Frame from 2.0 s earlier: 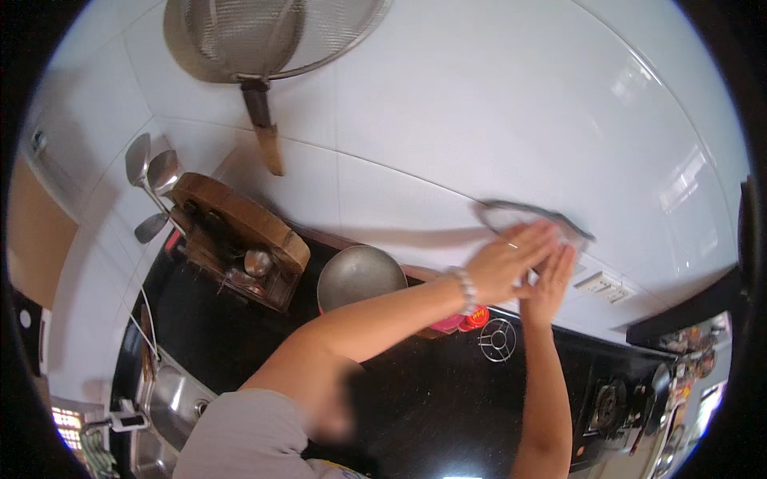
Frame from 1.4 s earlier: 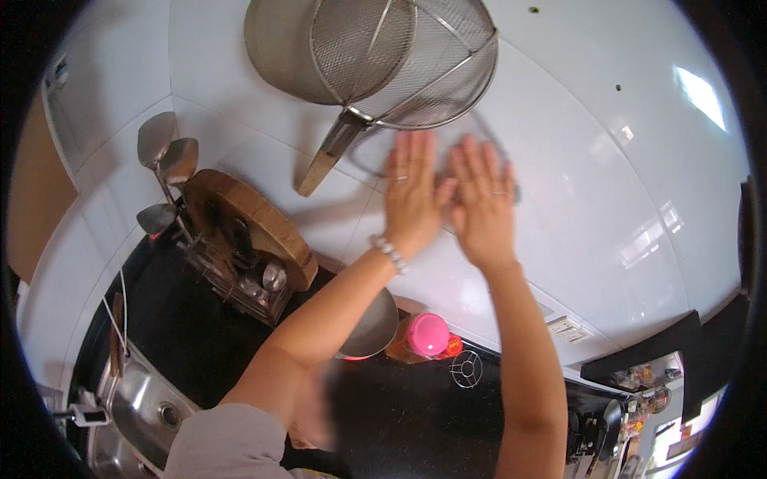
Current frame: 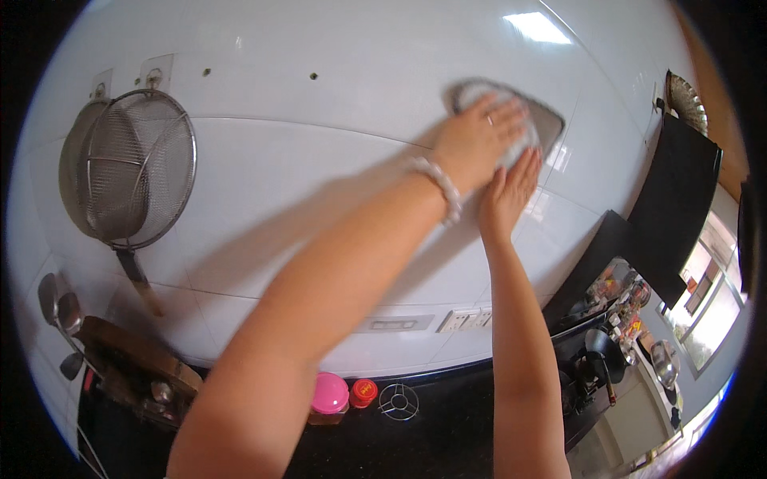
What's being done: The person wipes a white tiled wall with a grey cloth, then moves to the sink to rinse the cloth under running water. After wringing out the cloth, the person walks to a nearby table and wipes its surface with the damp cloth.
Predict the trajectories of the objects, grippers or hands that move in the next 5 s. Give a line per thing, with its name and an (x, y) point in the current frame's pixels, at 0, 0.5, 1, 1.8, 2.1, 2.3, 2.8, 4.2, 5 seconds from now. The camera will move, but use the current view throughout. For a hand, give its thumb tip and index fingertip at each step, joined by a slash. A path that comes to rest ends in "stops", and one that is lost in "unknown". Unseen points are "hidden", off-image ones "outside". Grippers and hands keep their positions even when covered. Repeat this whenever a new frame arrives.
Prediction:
grey cloth: (509, 123) (441, 263) (277, 275) (553, 246) (528, 295) (493, 331) (433, 364) hidden hidden
left hand: (498, 152)/(523, 128) (420, 280)/(451, 262) (271, 301)/(261, 273) (548, 269)/(561, 252) (525, 308)/(538, 298) (488, 341)/(502, 332) (426, 371)/(436, 364) unknown
right hand: (501, 170)/(530, 152) (430, 293)/(457, 273) (297, 314)/(282, 272) (536, 275)/(557, 259) (510, 318)/(527, 306) (473, 350)/(490, 339) (430, 373)/(426, 365) unknown

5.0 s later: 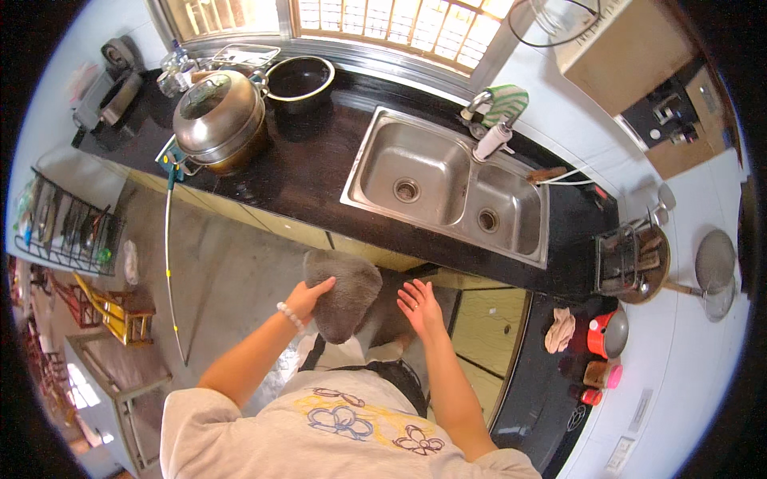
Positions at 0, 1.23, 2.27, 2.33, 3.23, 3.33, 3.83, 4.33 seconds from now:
grey cloth: (343, 291) (304, 376) (367, 279) (372, 271) hidden hidden hidden hidden
yellow cabinet door with metal edge: (383, 256) (349, 279) (336, 286) stops
left hand: (332, 280)/(337, 279) (287, 379)/(291, 375) (361, 289)/(365, 294) (361, 271)/(365, 280) (373, 286)/(369, 286) stops
right hand: (430, 284)/(416, 281) (376, 321)/(360, 326) (369, 261)/(361, 248) (374, 242)/(367, 229) (384, 236)/(384, 232) (384, 236)/(384, 232) (382, 234)/(382, 230) (370, 229)/(371, 227)

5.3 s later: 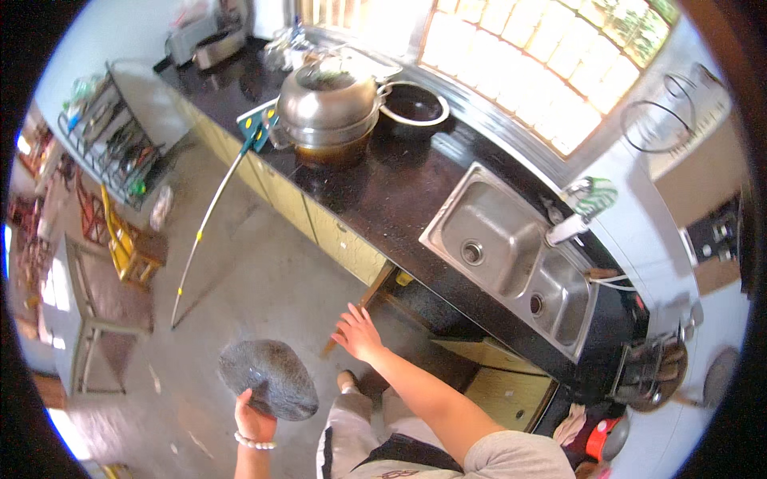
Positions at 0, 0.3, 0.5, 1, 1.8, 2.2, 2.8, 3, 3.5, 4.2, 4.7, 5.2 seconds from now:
grey cloth: (268, 377) (286, 362) (330, 347) (454, 275) (515, 230) (519, 239) (536, 249) stops
yellow cabinet door with metal edge: (361, 307) (394, 305) (410, 309) (464, 323) hidden hidden hidden hidden hidden hidden hidden hidden
left hand: (247, 392)/(255, 375) (248, 366)/(268, 357) (289, 343)/(312, 333) (435, 256)/(444, 254) (513, 210)/(514, 225) (519, 231)/(510, 237) (535, 236)/(531, 241) stops
right hand: (336, 337)/(340, 326) (379, 367)/(384, 347) (415, 367)/(423, 347) (508, 345)/(507, 339) (554, 299)/(551, 304) (574, 261)/(568, 265) (573, 263)/(571, 262) (574, 261)/(573, 260) (570, 263)/(570, 262) stops

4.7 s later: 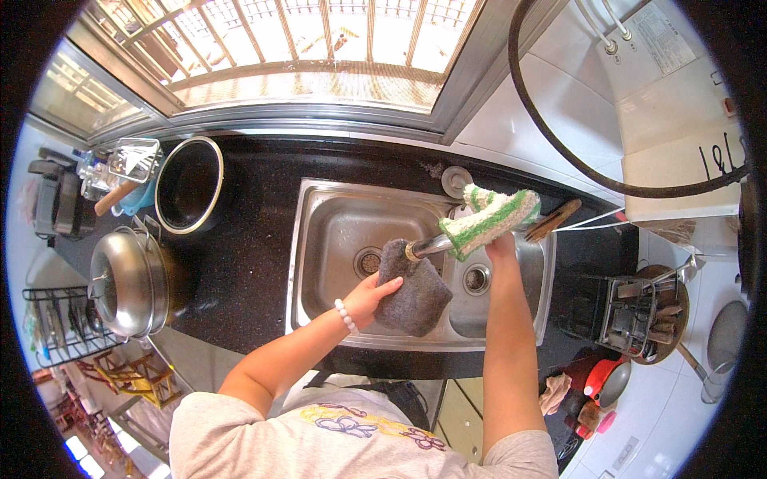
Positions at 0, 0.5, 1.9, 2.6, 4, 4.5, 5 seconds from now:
grey cloth: (410, 290) (411, 290) (408, 289) (423, 279) (397, 275) (393, 273) (406, 278)
left hand: (400, 280)/(405, 273) (401, 278)/(408, 274) (395, 277)/(400, 273) (399, 239)/(418, 243) (392, 255)/(411, 239) (372, 245)/(379, 239) (387, 253)/(392, 254)
right hand: (493, 218)/(495, 219) (494, 216)/(491, 216) (492, 216)/(488, 219) (442, 307)/(443, 301) (418, 245)/(415, 246) (421, 269)/(418, 264) (431, 281)/(437, 256)

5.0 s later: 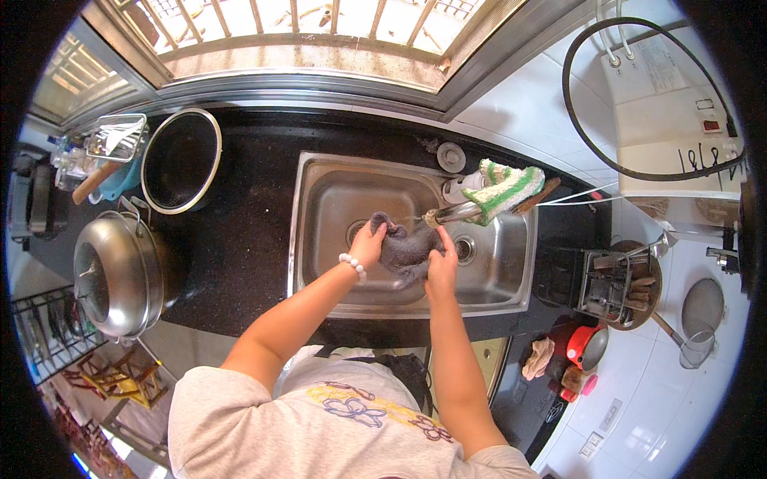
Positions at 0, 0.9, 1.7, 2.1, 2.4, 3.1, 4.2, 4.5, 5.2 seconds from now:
grey cloth: (405, 248) (400, 241) (405, 245) (394, 231) (394, 237) (423, 233) (398, 238) (413, 221) (397, 248)
left hand: (385, 225)/(390, 226) (401, 222)/(405, 225) (406, 212)/(414, 227) (393, 206)/(398, 210) (393, 198)/(393, 198) (422, 217)/(424, 230) (398, 196)/(408, 218) (406, 220)/(405, 227) (411, 211)/(415, 229)
right hand: (432, 249)/(435, 226) (406, 219)/(408, 228) (424, 219)/(426, 224) (411, 225)/(414, 213) (417, 222)/(417, 220) (431, 207)/(427, 220) (413, 210)/(417, 226) (434, 204)/(431, 209) (410, 211)/(409, 224)

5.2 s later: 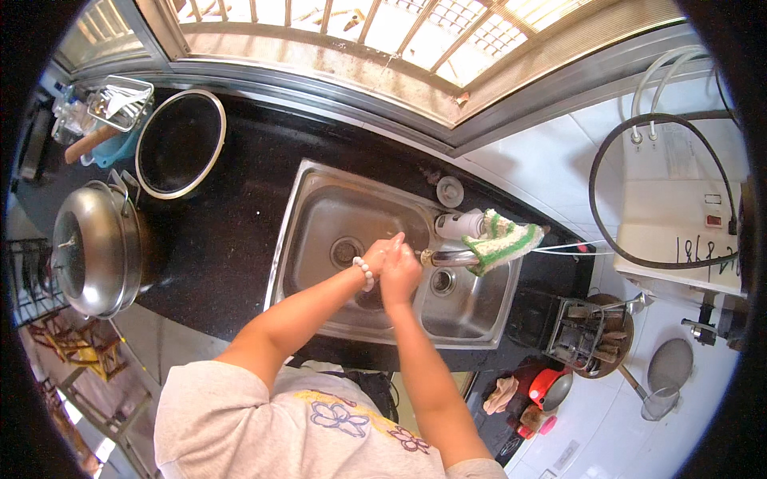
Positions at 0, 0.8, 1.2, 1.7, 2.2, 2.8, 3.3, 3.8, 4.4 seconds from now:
grey cloth: (383, 273) (388, 278) (390, 277) (392, 271) (390, 260) (404, 250) (402, 251) (411, 251) (402, 252)
left hand: (403, 238)/(404, 256) (399, 232)/(407, 246) (406, 234)/(411, 252) (412, 239)/(418, 253) (402, 248)/(402, 237) (401, 219)/(401, 235) (409, 250)/(411, 237) (410, 231)/(408, 234) (407, 238)/(405, 237)
right hand: (404, 240)/(400, 252) (430, 229)/(415, 238) (419, 229)/(412, 246) (419, 234)/(417, 252) (413, 240)/(417, 237) (387, 247)/(412, 236) (425, 233)/(419, 238) (405, 243)/(415, 243) (400, 258)/(414, 260)

